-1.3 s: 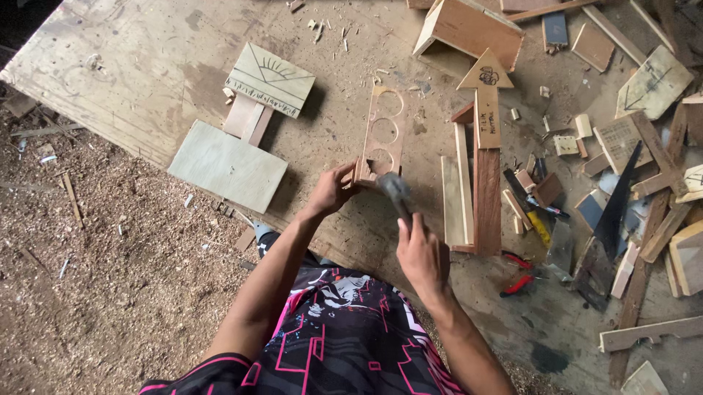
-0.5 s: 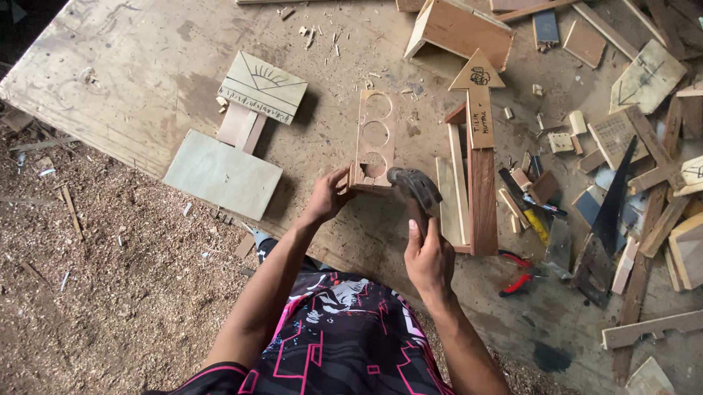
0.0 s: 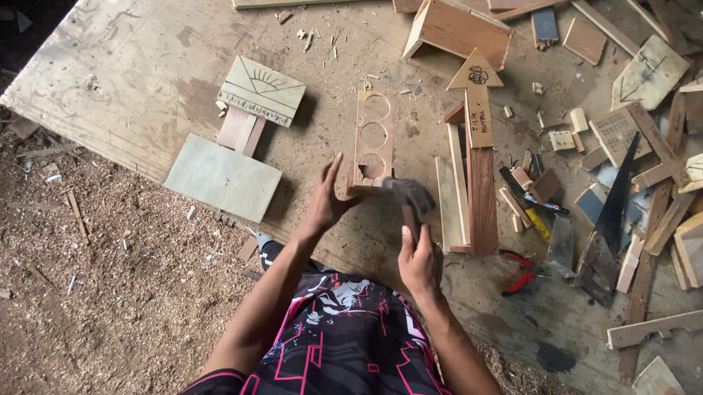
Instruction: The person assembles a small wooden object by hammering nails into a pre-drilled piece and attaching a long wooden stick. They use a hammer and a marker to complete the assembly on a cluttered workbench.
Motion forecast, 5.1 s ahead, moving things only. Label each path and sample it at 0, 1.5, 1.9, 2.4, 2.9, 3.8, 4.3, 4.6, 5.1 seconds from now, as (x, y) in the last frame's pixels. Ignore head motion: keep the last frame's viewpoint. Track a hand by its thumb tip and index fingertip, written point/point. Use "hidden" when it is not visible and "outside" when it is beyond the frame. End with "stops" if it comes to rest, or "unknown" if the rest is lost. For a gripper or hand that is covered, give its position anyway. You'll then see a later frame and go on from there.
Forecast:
claw hammer with wooden handle: (411, 213) (411, 237) (411, 235) (412, 235) (405, 240) (420, 206) (394, 148) (403, 200) (399, 217)
wooden holder with three round holes: (372, 142) (372, 142) (377, 139) (383, 152) (373, 148) (365, 143) stops
left hand: (358, 198)/(342, 161) (367, 181)/(362, 181) (367, 181)/(363, 181) (379, 198)/(343, 154) (365, 195)/(349, 172) (357, 198)/(351, 176) (356, 198)/(353, 174) (356, 200)/(351, 173) (354, 197)/(348, 164)
right hand: (404, 229)/(411, 232) (406, 249)/(418, 241) (405, 246)/(414, 244) (403, 247)/(418, 243) (397, 252)/(403, 241) (400, 200)/(402, 203) (379, 155)/(384, 176) (381, 190)/(383, 194) (378, 197)/(383, 195)

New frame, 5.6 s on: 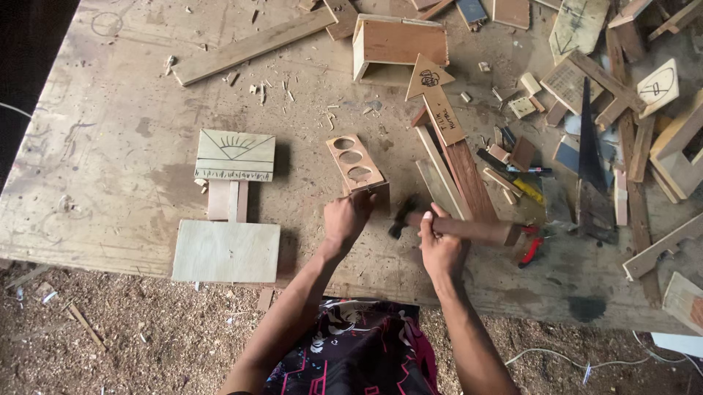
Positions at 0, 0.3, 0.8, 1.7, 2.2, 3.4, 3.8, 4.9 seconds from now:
claw hammer with wooden handle: (448, 226) (431, 233) (416, 251) (412, 227) (412, 229) (408, 233) (408, 231) (396, 209)
wooden holder with three round holes: (357, 168) (357, 168) (357, 168) (352, 147) stops
left hand: (374, 196)/(366, 204) (375, 197)/(368, 203) (330, 183)/(334, 188) (332, 155)/(340, 163) (342, 191)/(349, 191) (358, 182)/(367, 182) (356, 186)/(365, 182) (352, 189)/(363, 186)
right hand: (426, 217)/(429, 208) (423, 225)/(429, 212) (407, 247)/(413, 227) (400, 230)/(404, 228) (397, 233)/(401, 245) (394, 235)/(388, 238) (395, 234)/(397, 240) (398, 230)/(404, 235)

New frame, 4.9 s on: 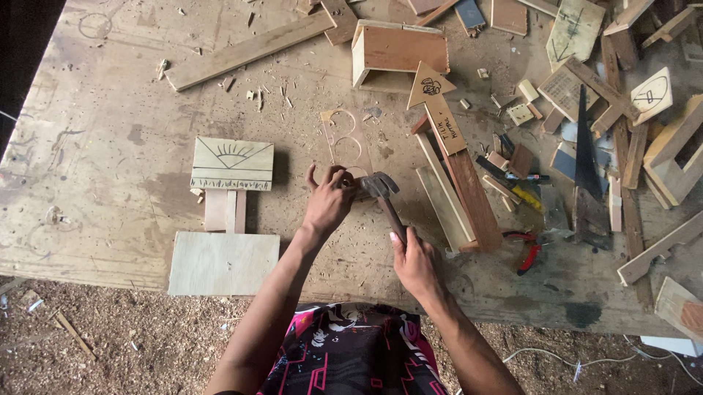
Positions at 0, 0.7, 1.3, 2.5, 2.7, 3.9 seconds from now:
claw hammer with wooden handle: (392, 215) (396, 216) (390, 211) (418, 197) (380, 201) (407, 189)
left hand: (348, 194)/(359, 191) (360, 217)/(317, 168) (348, 206)/(337, 178) stops
right hand: (394, 236)/(400, 241) (395, 236)/(403, 239) (389, 234)/(398, 230) (411, 224)/(416, 219) (391, 220)/(404, 210) (400, 220)/(407, 219)

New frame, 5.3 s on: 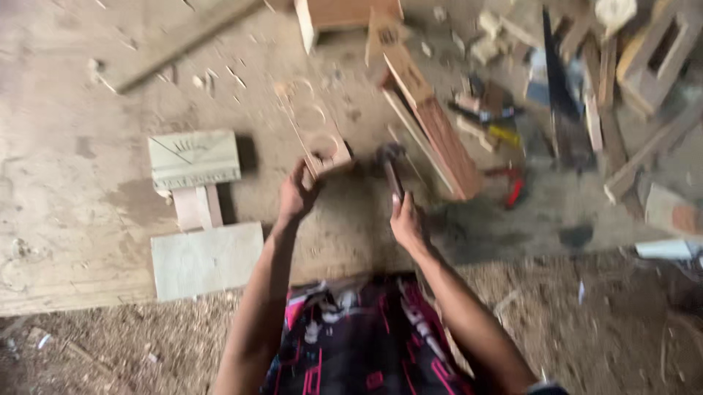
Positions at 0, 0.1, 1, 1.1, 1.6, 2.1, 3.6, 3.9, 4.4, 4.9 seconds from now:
claw hammer with wooden handle: (394, 181) (394, 187) (387, 181) (380, 182) (370, 187) (354, 202) (386, 213) (447, 191) (453, 207) (442, 239)
wooden holder with three round holes: (312, 126) (318, 128) (344, 138) (351, 147) stops
left hand: (325, 182)/(313, 155) (326, 184)/(315, 158) (338, 209)/(304, 169) (339, 210)/(296, 178) (355, 220)/(343, 223) (390, 212)/(383, 227) (499, 204)/(492, 193) (525, 198)/(526, 189) (483, 218)/(480, 201) (476, 245)/(475, 227)
right hand: (396, 204)/(407, 197) (395, 204)/(403, 204) (398, 198)/(403, 190) (395, 195)/(400, 186) (398, 202)/(401, 187) (429, 243)/(427, 227) (465, 225)/(469, 208) (465, 225)/(478, 211) (451, 251)/(457, 237) (514, 255)/(515, 259)

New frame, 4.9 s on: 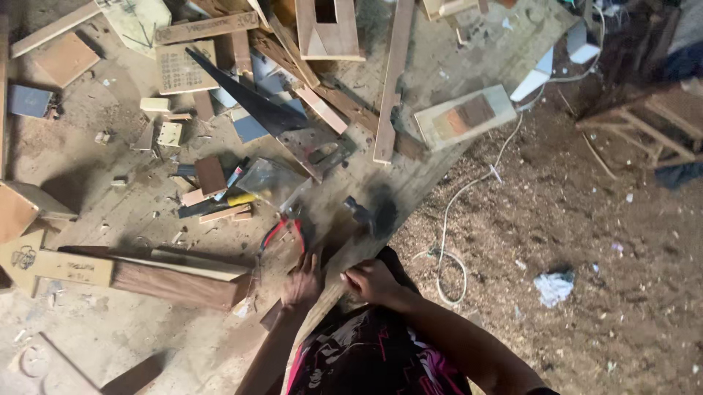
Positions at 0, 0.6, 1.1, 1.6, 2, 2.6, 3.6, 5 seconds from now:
claw hammer with wooden handle: (327, 250) (317, 226) (326, 213) (279, 283) stops
white marker pen: (232, 179) (232, 179) (232, 179) (232, 179) (232, 179) (232, 179) (244, 248) (51, 387)
hand saw with dark blade: (271, 118) (271, 118) (271, 118) (271, 118) (287, 115) (288, 105) (259, 107) (259, 107)
small clear plastic bag: (272, 182) (272, 182) (272, 182) (272, 182) (272, 182) (262, 187) hidden (256, 258)
left hand: (325, 269)/(315, 252) (316, 236)/(306, 222) (329, 190)/(312, 179) (334, 179)/(323, 164) (335, 185)/(302, 174) (284, 179)/(261, 174) (231, 287)/(238, 287) outside
right hand: (343, 277)/(349, 276) (363, 199)/(368, 200) (376, 173)/(373, 167) (371, 172)/(352, 158) (359, 167)/(339, 161) (363, 148)/(352, 134) (229, 261)/(236, 269) outside

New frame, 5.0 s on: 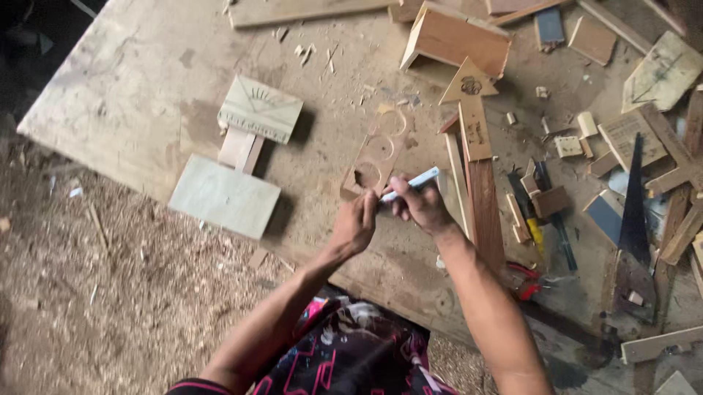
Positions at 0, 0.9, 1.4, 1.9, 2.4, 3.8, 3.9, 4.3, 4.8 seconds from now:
wooden holder with three round holes: (377, 154) (373, 155) (375, 155) (375, 156) (372, 157) (370, 181) (371, 183) (371, 177) (373, 155)
white marker pen: (410, 184) (371, 172) (365, 175) (366, 162) (383, 174) (391, 209) (381, 214) (365, 220) (405, 199)
black marker cap: hidden (336, 179) (339, 184) (339, 187) (337, 185) (331, 208) (332, 210) (334, 206) (341, 186)
left hand: (372, 192)/(376, 206) (373, 206)/(342, 163) (374, 209)/(344, 168) (375, 212)/(345, 169) (374, 210)/(344, 168) (358, 234)/(338, 198) (358, 236)/(339, 203) (359, 230)/(339, 201) (351, 196)/(346, 182)
right hand: (397, 183)/(388, 195) (358, 175)/(367, 179) (356, 181)/(366, 181) (356, 168)/(363, 173) (370, 177)/(379, 182) (380, 211)/(382, 210) (371, 219)/(372, 217) (361, 219)/(362, 213) (400, 194)/(392, 204)

